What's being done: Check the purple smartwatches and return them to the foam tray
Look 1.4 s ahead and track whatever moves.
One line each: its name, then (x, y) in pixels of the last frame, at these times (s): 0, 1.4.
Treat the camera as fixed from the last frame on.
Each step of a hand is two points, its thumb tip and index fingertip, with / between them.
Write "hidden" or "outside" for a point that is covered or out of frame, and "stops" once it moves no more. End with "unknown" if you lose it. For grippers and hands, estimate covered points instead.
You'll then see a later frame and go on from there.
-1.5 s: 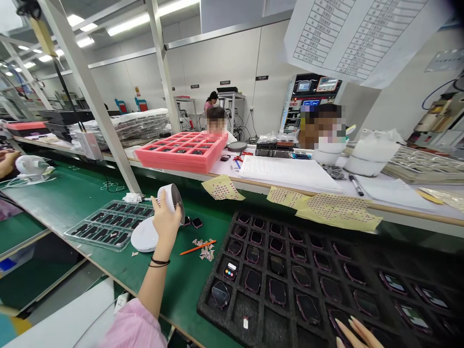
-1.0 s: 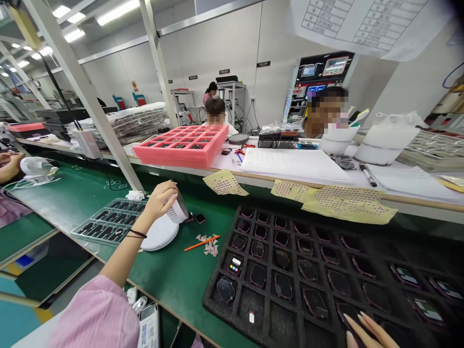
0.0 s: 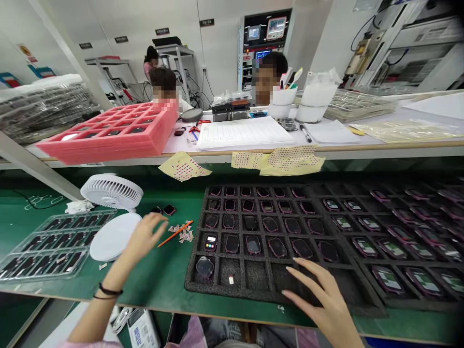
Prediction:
black foam watch tray: (272, 244) (241, 186)
left hand: (164, 222)/(165, 219) (169, 232)/(176, 226)
right hand: (289, 287)/(287, 269) (242, 196)/(244, 179)

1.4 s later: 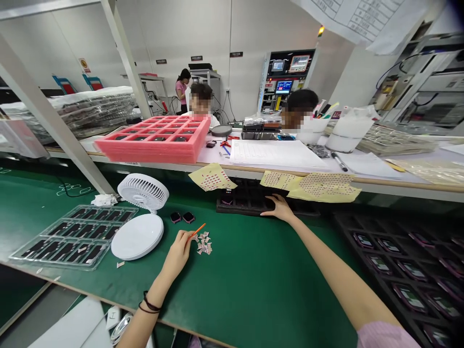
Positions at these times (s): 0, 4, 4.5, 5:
black foam watch tray: (262, 202) (230, 186) (230, 186) hidden
orange stick tool: (197, 231) hidden hidden (186, 226)
right hand: (262, 213)/(265, 195) (371, 273)/(372, 273) (369, 276)/(369, 278) (299, 258)/(294, 247)

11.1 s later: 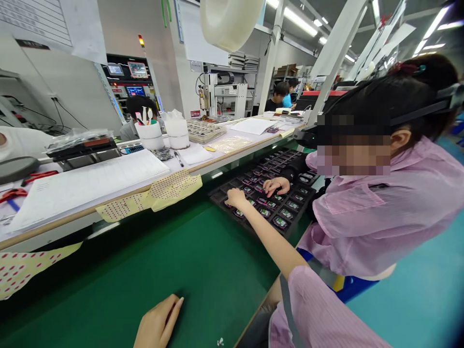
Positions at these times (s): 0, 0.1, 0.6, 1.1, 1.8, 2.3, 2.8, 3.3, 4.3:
orange stick tool: hidden hidden hidden hidden outside outside (94, 330) (200, 243) (190, 242)
purple smartwatch: hidden hidden hidden hidden (184, 274) (178, 283) (169, 283) (179, 282) (163, 267)
purple smartwatch: hidden hidden hidden hidden (184, 269) (190, 254) (188, 258) (192, 260) (185, 251)
left hand: (182, 303)/(180, 314) (181, 303)/(180, 315) (181, 303)/(179, 316) (181, 303)/(179, 317) outside outside outside (186, 284)/(170, 288) (172, 272)/(162, 261)
right hand: (223, 204)/(224, 199) (226, 202)/(227, 197) (234, 195)/(236, 191) unknown

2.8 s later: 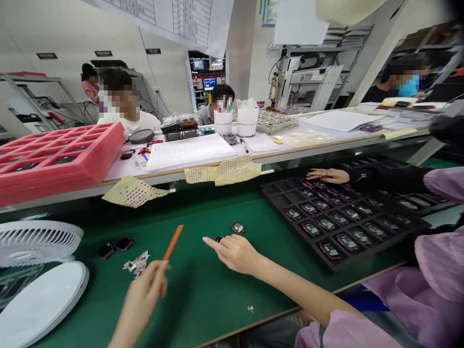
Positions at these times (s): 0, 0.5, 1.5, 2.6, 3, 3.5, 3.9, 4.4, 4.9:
orange stick tool: (173, 244) (247, 222) (237, 219) (229, 221) (234, 221) stops
purple smartwatch: (219, 240) (223, 245) (213, 228) (216, 231) stops
purple smartwatch: (238, 228) (239, 231) (234, 223) (229, 225) stops
left hand: (163, 272)/(166, 275) (229, 249)/(216, 246) (220, 235)/(213, 223) (215, 229)/(215, 223) (217, 229)/(216, 223) (219, 232)/(216, 224) (216, 229)/(216, 226) stops
right hand: (219, 250)/(204, 240) (234, 227)/(237, 223) (232, 231)/(234, 219) (231, 223)/(229, 216) (230, 226)/(229, 217) (231, 224)/(230, 218) (232, 223)/(230, 217) stops

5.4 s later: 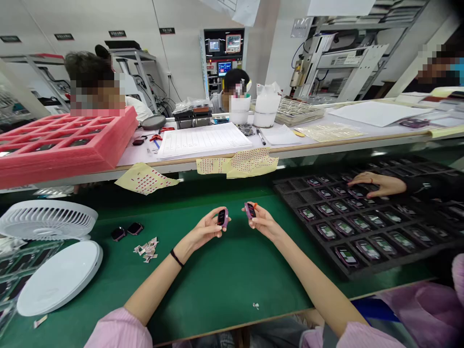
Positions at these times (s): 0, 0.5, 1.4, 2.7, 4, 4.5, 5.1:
orange stick tool: (254, 206) (260, 213) (256, 215) stops
purple smartwatch: (250, 211) (247, 211) (242, 217) (244, 215) (246, 218) (244, 214) (242, 214)
left hand: (222, 228)/(225, 209) (226, 230)/(228, 209) (226, 217)/(227, 211) (231, 224)/(230, 210) (228, 219)/(229, 214) (229, 221)/(228, 213) (225, 216)/(227, 211)
right hand: (252, 220)/(247, 204) (248, 215)/(245, 205) (244, 216)/(242, 209) (242, 218)/(244, 210) (244, 213)/(245, 213) (241, 221)/(243, 210) (245, 217)/(241, 207)

